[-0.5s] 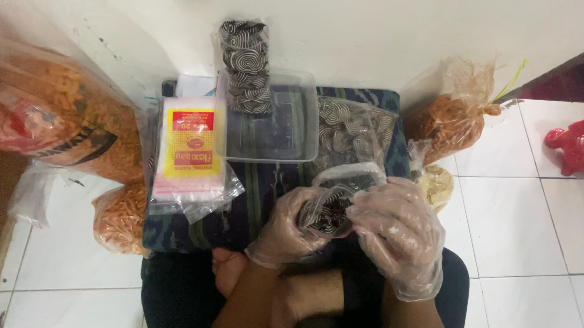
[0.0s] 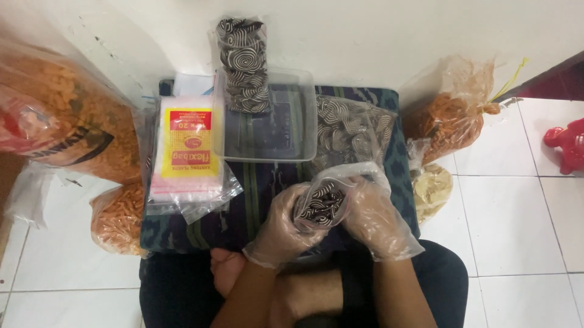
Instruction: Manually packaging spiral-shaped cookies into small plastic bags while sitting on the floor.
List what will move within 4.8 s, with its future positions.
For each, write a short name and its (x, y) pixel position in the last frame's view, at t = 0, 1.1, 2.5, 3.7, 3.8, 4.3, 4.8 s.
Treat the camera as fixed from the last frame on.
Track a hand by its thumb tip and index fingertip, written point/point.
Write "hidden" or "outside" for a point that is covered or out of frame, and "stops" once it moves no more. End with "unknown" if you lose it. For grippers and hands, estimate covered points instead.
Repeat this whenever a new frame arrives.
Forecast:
black and white spiral cookie: hidden hidden (384, 194) (326, 211) (323, 208) stops
right hand: (339, 197)/(338, 188) (327, 185)/(332, 174) (381, 198)/(379, 187) (363, 189)/(355, 191) (340, 193)/(339, 194) (306, 173)/(308, 170) (306, 172)/(306, 166)

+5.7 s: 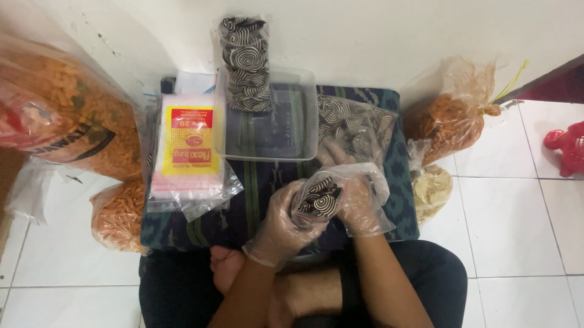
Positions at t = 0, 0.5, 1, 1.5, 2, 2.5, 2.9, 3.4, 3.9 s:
right hand: (314, 174)/(313, 163) (317, 178)/(315, 163) (317, 181)/(315, 166) (315, 179)/(315, 168) (318, 174)/(316, 164) (321, 169)/(318, 160) (345, 155)/(335, 155) (356, 165)/(339, 153) (352, 166)/(340, 156)

